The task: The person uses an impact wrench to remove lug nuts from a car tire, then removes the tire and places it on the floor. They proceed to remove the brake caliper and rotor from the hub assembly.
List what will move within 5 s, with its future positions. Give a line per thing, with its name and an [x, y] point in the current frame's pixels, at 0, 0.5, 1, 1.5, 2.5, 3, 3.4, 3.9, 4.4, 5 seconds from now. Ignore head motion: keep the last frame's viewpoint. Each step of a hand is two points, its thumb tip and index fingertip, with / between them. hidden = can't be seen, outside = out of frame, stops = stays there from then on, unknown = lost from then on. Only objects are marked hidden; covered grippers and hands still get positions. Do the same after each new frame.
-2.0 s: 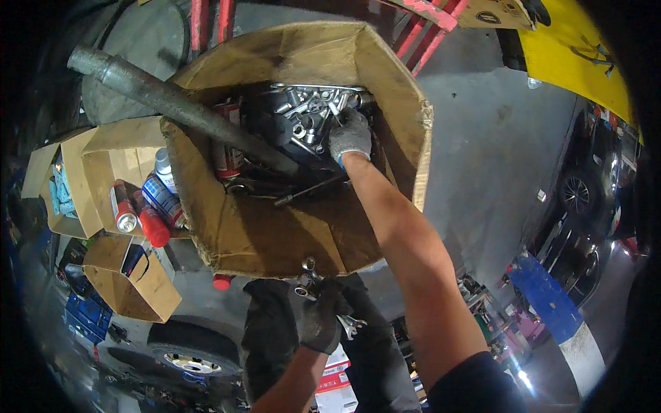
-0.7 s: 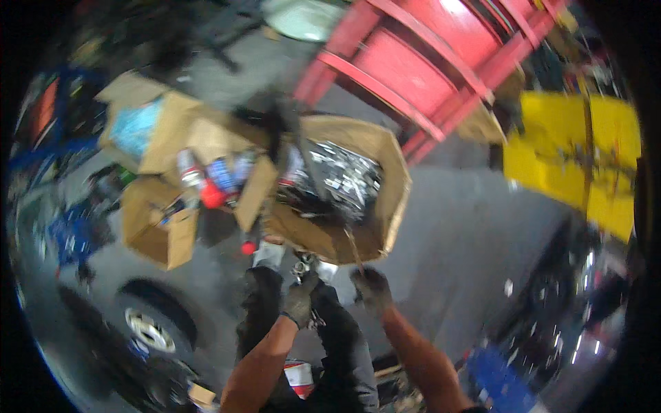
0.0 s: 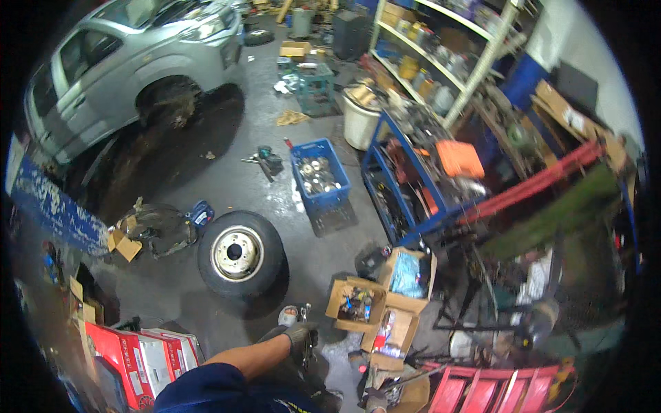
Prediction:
bunch of silver wrenches: [306, 332] [224, 244] [187, 226] [162, 131] [168, 119] [200, 152] [212, 159] [208, 143] [208, 139] [193, 143]
long slim metal wrench: [405, 379] [356, 269] [306, 125] [256, 112] [198, 124] [213, 148] [214, 147] [212, 136] [211, 131] [215, 132]
handful of lug nuts: [210, 155] [210, 155] [210, 155] [210, 155] [210, 155] [210, 155] [210, 155] [210, 155] [210, 155] [208, 135]
left hand: [318, 321]/[316, 328] [221, 224]/[223, 231] [178, 220]/[180, 221] [168, 126]/[168, 133] [167, 119]/[165, 123] [199, 154]/[199, 156] [210, 161]/[213, 160] [208, 146]/[210, 146] [207, 141]/[210, 139] [188, 146]/[188, 147]
right hand: [373, 384]/[369, 386] [354, 283]/[355, 287] [309, 130]/[312, 135] [257, 119]/[257, 121] [194, 131]/[198, 135] [210, 156]/[214, 156] [209, 153]/[212, 156] [207, 143]/[209, 144] [210, 138]/[213, 135] [209, 134]/[212, 132]

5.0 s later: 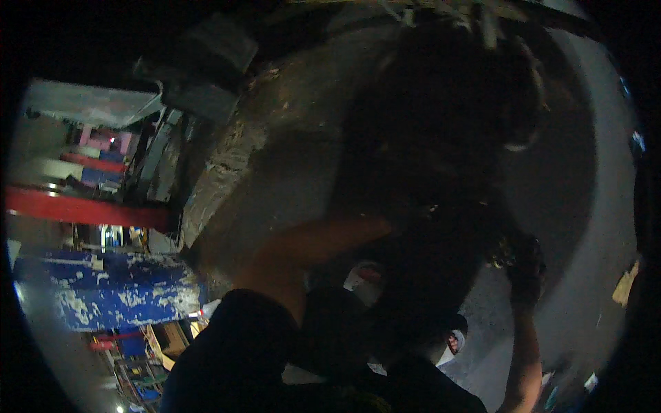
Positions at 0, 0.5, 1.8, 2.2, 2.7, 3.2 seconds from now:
bunch of silver wrenches: [432, 212] [420, 232] stops
left hand: [413, 216]/[412, 216] [418, 234]/[419, 226] [298, 272]/[295, 264] [281, 279]/[271, 285] [284, 272]/[275, 277] [282, 220]/[277, 214]
right hand: [505, 261]/[514, 244] [497, 236]/[502, 221] [447, 266]/[448, 247] [472, 270]/[471, 253] [545, 263]/[546, 250] [514, 258]/[528, 241]

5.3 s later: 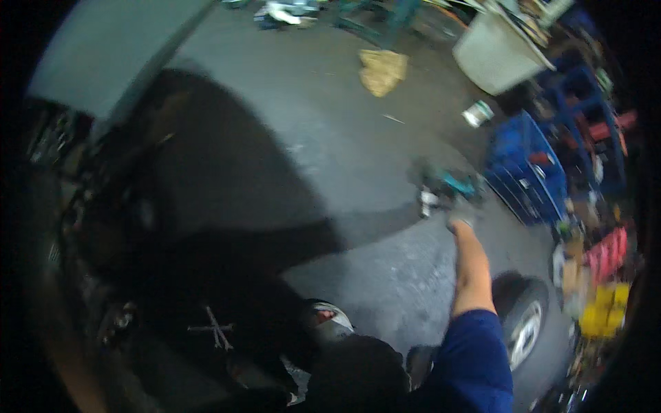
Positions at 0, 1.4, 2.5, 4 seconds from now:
ball-peen hammer with dark handle: [448, 208] hidden [134, 206] [190, 289]
left hand: [71, 206]/[67, 189] [94, 190]/[95, 186] [86, 194]/[84, 185] [79, 196]/[80, 183]
right hand: [447, 207]/[453, 198] [56, 242]/[51, 215] [167, 189]/[173, 186] [41, 216]/[43, 203]

